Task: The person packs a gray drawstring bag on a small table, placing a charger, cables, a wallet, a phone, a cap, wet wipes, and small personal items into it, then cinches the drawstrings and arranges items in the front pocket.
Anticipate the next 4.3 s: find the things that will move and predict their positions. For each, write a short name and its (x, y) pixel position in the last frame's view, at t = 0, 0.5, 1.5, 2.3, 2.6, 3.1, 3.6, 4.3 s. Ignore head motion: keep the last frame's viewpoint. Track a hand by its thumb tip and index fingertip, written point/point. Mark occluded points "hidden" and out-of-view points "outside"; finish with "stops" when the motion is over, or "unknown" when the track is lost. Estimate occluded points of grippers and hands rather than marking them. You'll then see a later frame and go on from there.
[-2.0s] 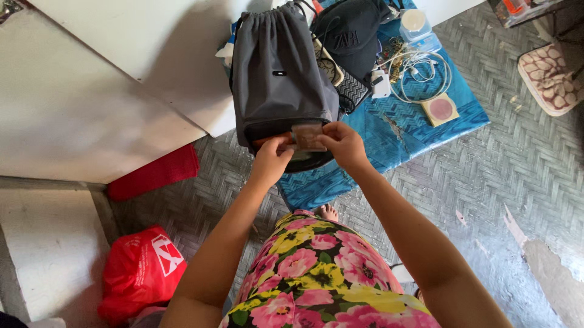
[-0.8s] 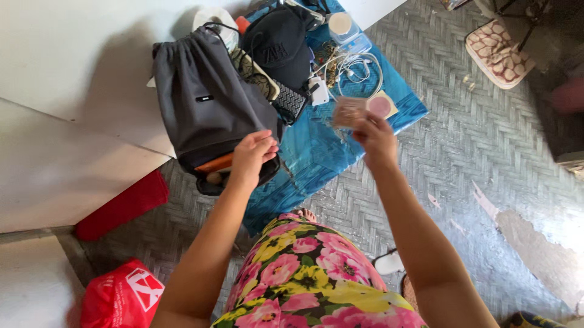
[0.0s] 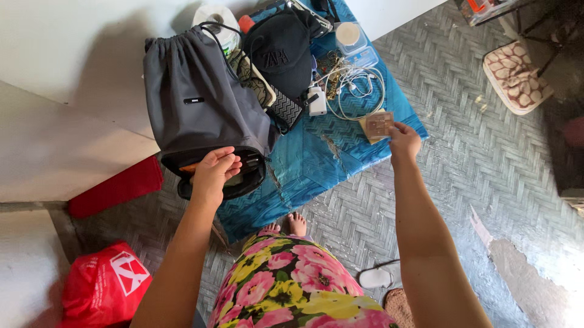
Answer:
round floral compact: hidden hidden hidden (241, 166) (244, 163) (272, 158) (344, 144) (385, 120)
left hand: (230, 155)/(232, 150) (222, 159)/(223, 153) (205, 167)/(209, 158) (212, 164)/(217, 157) (227, 157)/(232, 150) (256, 154)/(262, 151) (285, 146)/(290, 143) (246, 145)/(249, 140)
right hand: (391, 127)/(393, 124) (389, 127)/(394, 123) (249, 171)/(245, 171) (259, 168)/(254, 163) (261, 164)/(263, 155) (290, 160)/(288, 154) (363, 152)/(362, 147) (396, 126)/(397, 123)

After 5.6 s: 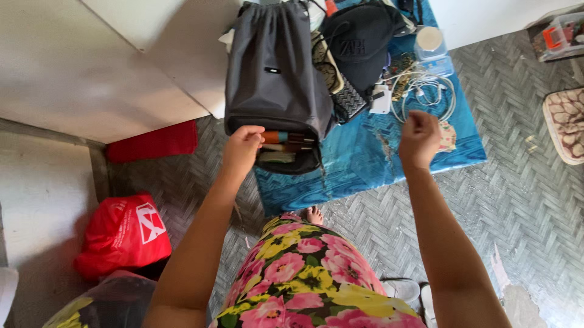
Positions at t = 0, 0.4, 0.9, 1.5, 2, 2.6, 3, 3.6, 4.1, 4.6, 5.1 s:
clear packet with green and yellow label: (276, 158) (276, 158) (278, 157) (283, 152) (300, 145) (332, 142) (357, 142) (399, 140) (402, 134) (404, 129) (409, 131)
left hand: (259, 134)/(263, 129) (255, 162)/(265, 162) (261, 170)/(267, 173) (267, 160)/(267, 147) (294, 142)/(291, 137) (321, 141)/(318, 135) (343, 145)/(343, 141) (340, 140)/(331, 127) (287, 136)/(283, 125) (275, 133)/(274, 125) (265, 134)/(265, 126)
right hand: (410, 119)/(412, 115) (326, 130)/(324, 125) (290, 165)/(286, 153) (291, 157)/(295, 152) (308, 141)/(306, 142) (354, 143)/(350, 136) (382, 138)/(385, 133) (402, 149)/(408, 132) (410, 139)/(407, 125) (383, 147)/(386, 131) (392, 147)/(391, 131)

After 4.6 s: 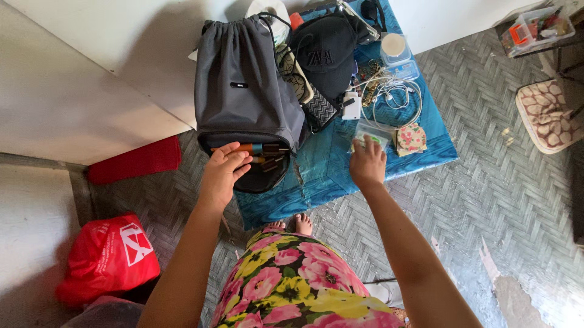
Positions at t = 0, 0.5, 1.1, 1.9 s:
clear packet with green and yellow label: (371, 138) (376, 140) (380, 149) (380, 149)
left hand: (240, 153)/(239, 145) (230, 155)/(231, 147) (225, 165)/(231, 158) (238, 165)/(245, 158)
right hand: (355, 156)/(356, 140) (363, 155)/(361, 139) (258, 171)/(245, 161) (268, 172)/(262, 161)

